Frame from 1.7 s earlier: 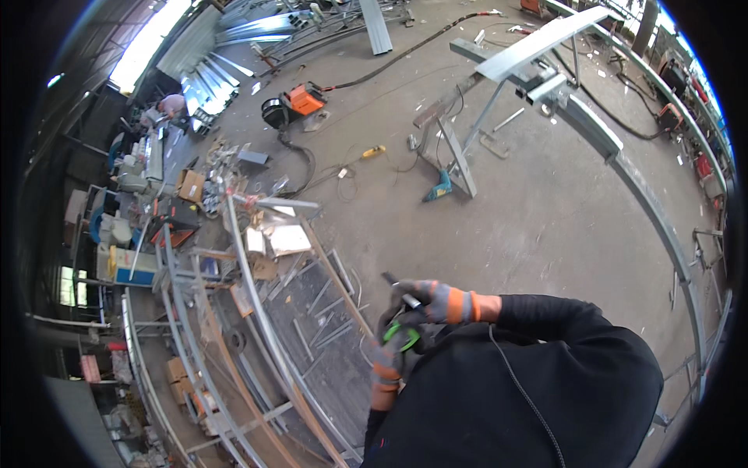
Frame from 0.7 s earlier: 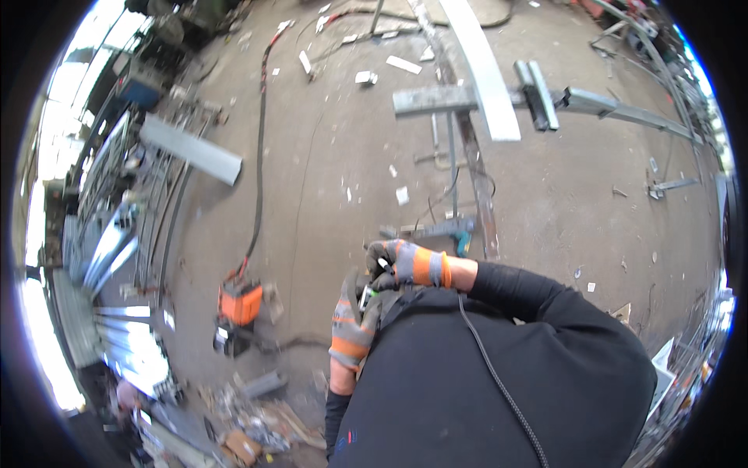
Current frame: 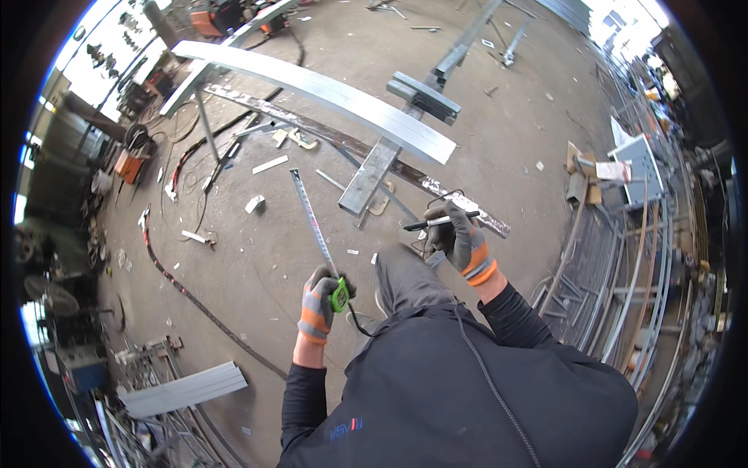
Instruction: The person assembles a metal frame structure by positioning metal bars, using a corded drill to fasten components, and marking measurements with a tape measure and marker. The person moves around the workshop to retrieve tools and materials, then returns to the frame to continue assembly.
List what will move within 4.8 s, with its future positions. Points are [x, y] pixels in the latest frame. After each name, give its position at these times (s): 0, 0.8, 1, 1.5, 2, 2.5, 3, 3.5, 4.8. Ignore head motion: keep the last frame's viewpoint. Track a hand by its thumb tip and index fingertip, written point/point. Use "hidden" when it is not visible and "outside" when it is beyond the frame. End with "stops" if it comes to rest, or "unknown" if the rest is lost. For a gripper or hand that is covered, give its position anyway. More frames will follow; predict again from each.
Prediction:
green tape measure: [338, 294] [410, 137] [397, 135] [366, 159] [380, 171] [372, 169] [375, 164] [383, 144] [390, 148]
white and black marker: [439, 221] [436, 119] [433, 113] [491, 115] [469, 150] [470, 149] [473, 160] [482, 142] [439, 100]
long silver metal bar: [333, 85] [333, 85] [333, 85] [333, 85] [364, 89] [364, 84] [370, 88] [382, 87] [410, 88]
left hand: [335, 280]/[346, 277] [416, 141]/[410, 135] [410, 135]/[405, 136] [380, 146]/[380, 154] [384, 167]/[372, 168] [379, 161]/[370, 167] [382, 153]/[375, 165] [384, 143]/[380, 140] [389, 153]/[387, 145]
right hand: [453, 203]/[427, 215] [428, 122]/[423, 126] [425, 111]/[420, 118] [484, 112]/[482, 112] [458, 149]/[462, 146] [455, 153]/[463, 143] [458, 159]/[467, 156] [470, 142]/[475, 137] [431, 108]/[428, 102]

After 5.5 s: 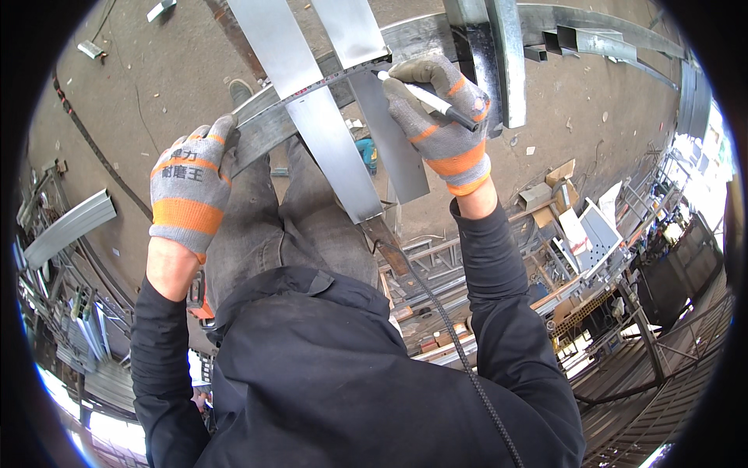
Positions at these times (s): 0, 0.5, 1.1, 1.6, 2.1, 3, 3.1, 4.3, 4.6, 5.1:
green tape measure: [229, 133] [228, 134] [229, 134] [230, 134] [230, 133] [208, 169] stops
white and black marker: [428, 99] [427, 99] [426, 99] [427, 101] [431, 103] [439, 124] [428, 127] [370, 120] stops
left hand: [215, 155]/[226, 118] [213, 158]/[225, 120] [214, 158]/[225, 121] [214, 157]/[227, 121] [214, 157]/[227, 120] [205, 179]/[206, 156] [204, 178]/[205, 154] [197, 180]/[200, 151] stops
right hand: [386, 96]/[395, 77] [385, 97]/[394, 77] [385, 99]/[393, 76] [385, 102]/[393, 79] [387, 102]/[398, 80] [406, 123]/[414, 98] [395, 127]/[404, 102] [339, 122]/[338, 100] stops

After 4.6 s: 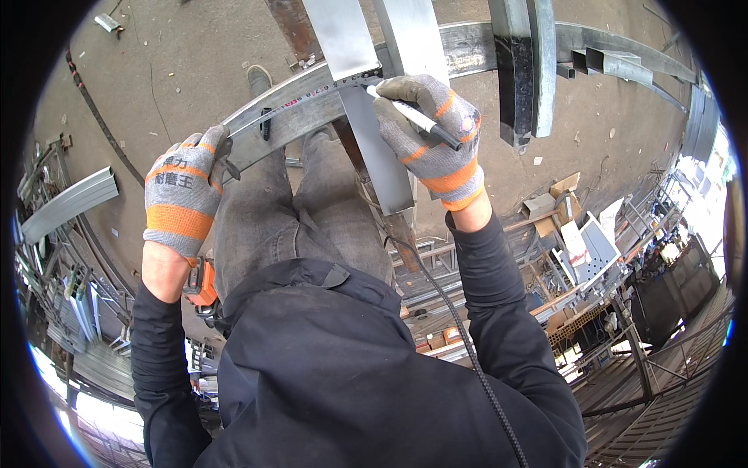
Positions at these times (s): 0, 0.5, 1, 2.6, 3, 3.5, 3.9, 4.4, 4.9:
green tape measure: [222, 145] [221, 146] hidden hidden outside outside [140, 2] stops
white and black marker: [413, 116] [411, 116] [415, 115] hidden hidden outside outside outside outside

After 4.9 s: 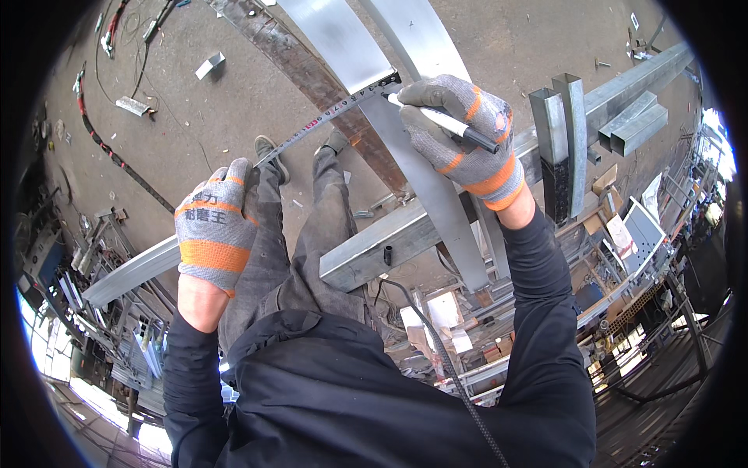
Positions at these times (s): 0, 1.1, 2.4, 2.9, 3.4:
green tape measure: [249, 175] [264, 169] [287, 142] stops
white and black marker: [442, 119] [535, 112] [505, 95] stops
left hand: [244, 185]/[242, 169] [260, 176]/[258, 160] [282, 149]/[279, 134] stops
right hand: [404, 124]/[406, 101] [494, 99]/[497, 77] [467, 95]/[469, 70] stops

